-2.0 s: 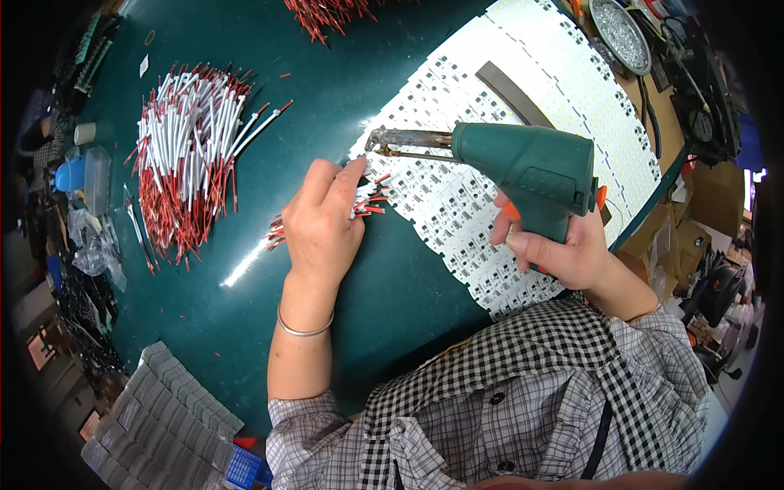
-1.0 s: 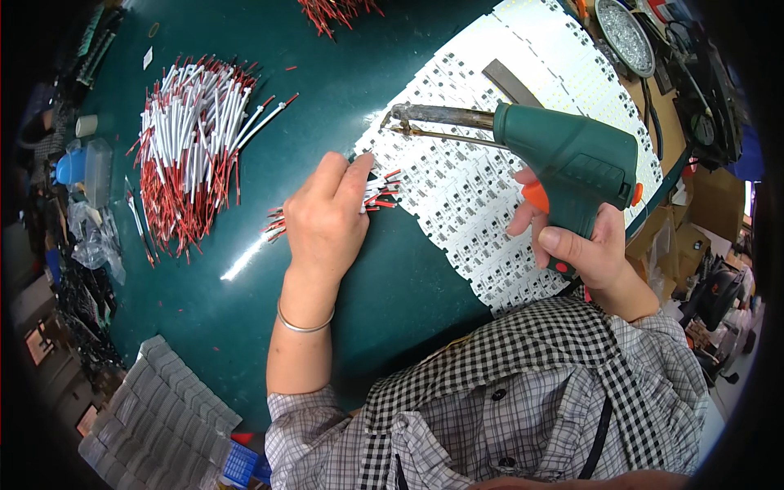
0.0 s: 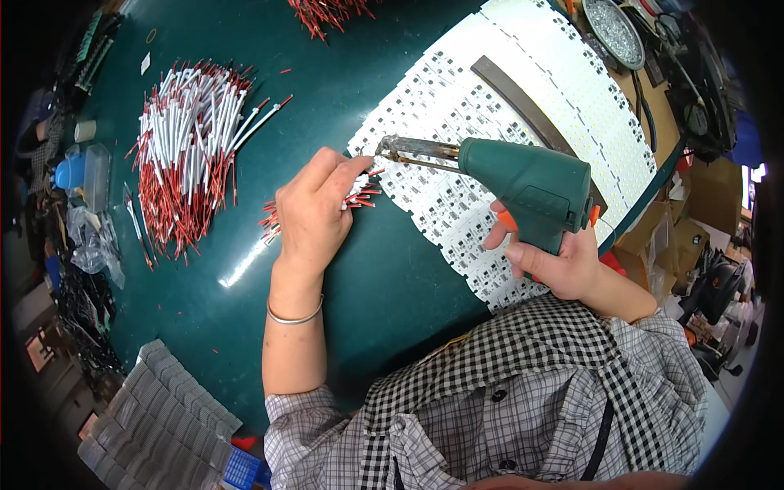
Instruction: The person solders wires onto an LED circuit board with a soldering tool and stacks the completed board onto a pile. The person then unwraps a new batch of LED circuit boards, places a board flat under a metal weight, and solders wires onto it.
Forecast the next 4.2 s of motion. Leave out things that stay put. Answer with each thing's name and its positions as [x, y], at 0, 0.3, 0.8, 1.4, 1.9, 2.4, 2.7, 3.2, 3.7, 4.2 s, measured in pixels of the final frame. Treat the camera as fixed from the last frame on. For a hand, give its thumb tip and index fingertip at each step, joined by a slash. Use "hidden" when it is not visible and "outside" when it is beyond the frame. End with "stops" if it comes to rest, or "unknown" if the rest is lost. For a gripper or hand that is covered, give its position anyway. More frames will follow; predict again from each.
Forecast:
green soldering gun: [528, 180] [524, 188] [519, 195] [553, 169] [520, 193] [658, 138] [710, 117] [742, 152] [579, 147] [536, 160]
small handful of red and white wires: [323, 205] [324, 204] [324, 204] [325, 205] [324, 207] [329, 201] [319, 206] [289, 164] [327, 204] [333, 197]
left hand: [337, 185]/[364, 162] [340, 183]/[364, 162] [334, 187]/[364, 162] [332, 189]/[364, 162] [341, 184]/[362, 164] [343, 185]/[368, 160] [340, 185]/[348, 168] [317, 140]/[313, 131] [340, 179]/[365, 148] [342, 179]/[365, 148]
right hand: [509, 249]/[501, 201] [504, 254]/[497, 216] [497, 261]/[494, 240] [526, 242]/[519, 193] [501, 260]/[493, 231] [628, 203]/[607, 144] [683, 125]/[674, 101] [713, 170]/[718, 136] [556, 225]/[550, 172] [514, 235]/[511, 195]

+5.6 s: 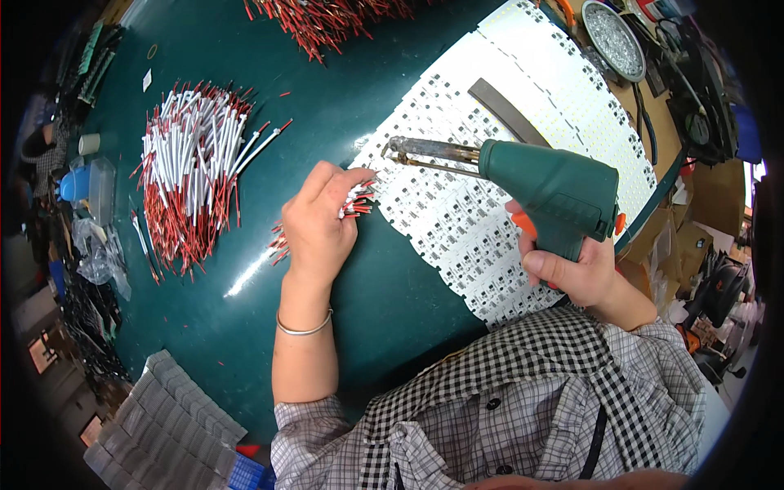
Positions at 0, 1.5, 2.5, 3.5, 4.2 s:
green soldering gun: [551, 184] [555, 179] [529, 208] [641, 146] [563, 162]
small handful of red and white wires: [326, 218] [331, 220] [329, 219] [284, 191] [326, 213]
left hand: [340, 196]/[364, 172] [337, 205]/[365, 172] [350, 199]/[370, 175] [310, 167]/[306, 162] [334, 188]/[359, 155]
right hand: [526, 256]/[521, 209] [525, 254]/[517, 203] [505, 274]/[502, 253] [620, 233]/[591, 165] [546, 241]/[530, 181]

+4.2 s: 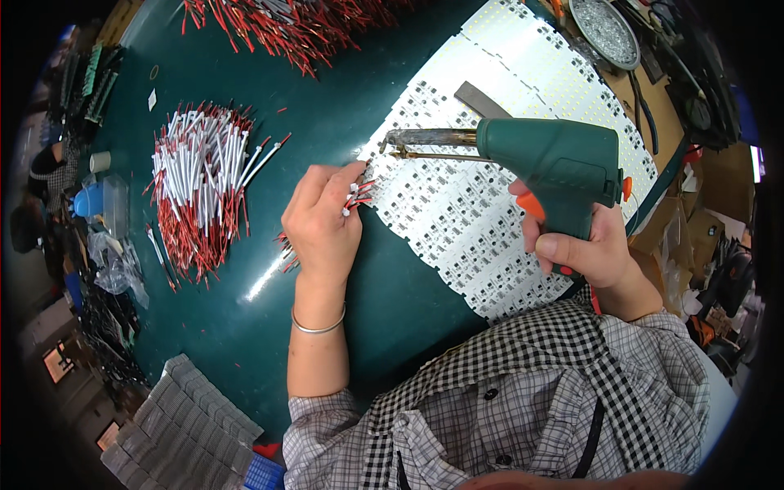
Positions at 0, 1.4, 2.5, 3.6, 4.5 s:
green soldering gun: [551, 159] [529, 163] [544, 155] [529, 191] [530, 188]
right hand: [536, 240]/[519, 180] [515, 240]/[508, 188] [521, 232]/[514, 192] [512, 259]/[509, 224] [514, 262]/[507, 219]

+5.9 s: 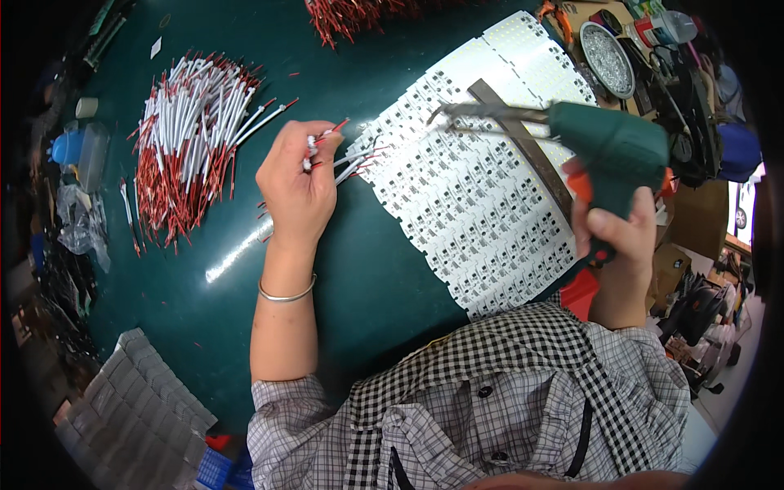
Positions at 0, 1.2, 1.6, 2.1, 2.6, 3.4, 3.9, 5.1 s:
green soldering gun: [610, 145] [589, 122] [653, 127] [577, 149] [557, 146] [532, 154] [538, 154] [539, 181]
small handful of red and white wires: [306, 159] [307, 180] [325, 187] [336, 183] [338, 189] [337, 191] [340, 191] [330, 186]
left hand: [332, 131]/[324, 123] [314, 153]/[334, 121] [337, 162]/[365, 137] [351, 155]/[376, 134] [348, 160]/[382, 135] [356, 162]/[379, 138] [355, 163]/[381, 137] [360, 158]/[383, 142]
right hand: [596, 212]/[580, 152] [568, 208]/[566, 136] [619, 211]/[614, 131] [549, 218]/[542, 163] [537, 218]/[529, 171] [512, 223]/[509, 186] [516, 226]/[510, 182] [513, 247]/[511, 210]

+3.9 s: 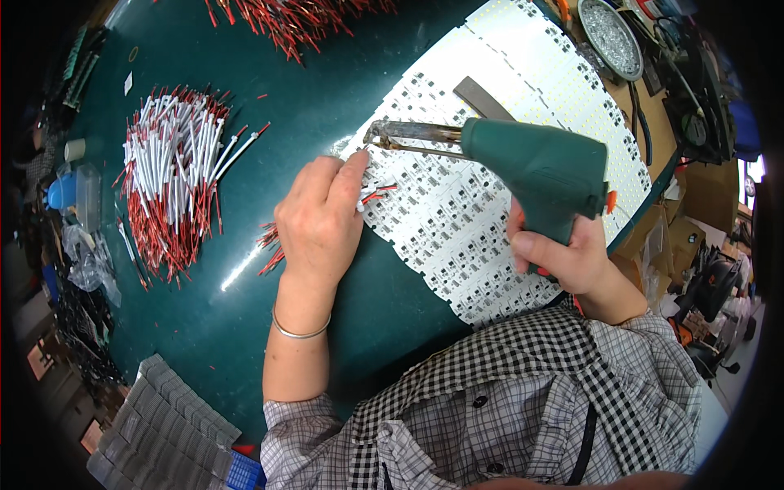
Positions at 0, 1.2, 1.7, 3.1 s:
green soldering gun: [539, 160] [542, 191] [539, 204] [736, 173]
small handful of red and white wires: [326, 219] [314, 215] [319, 218] [316, 203]
left hand: [339, 185]/[361, 156] [343, 179]/[365, 161] [350, 178]/[364, 162] [332, 168]/[338, 146]
right hand: [516, 245]/[508, 195] [514, 266]/[511, 225] [504, 273]/[507, 243] [692, 222]/[701, 151]

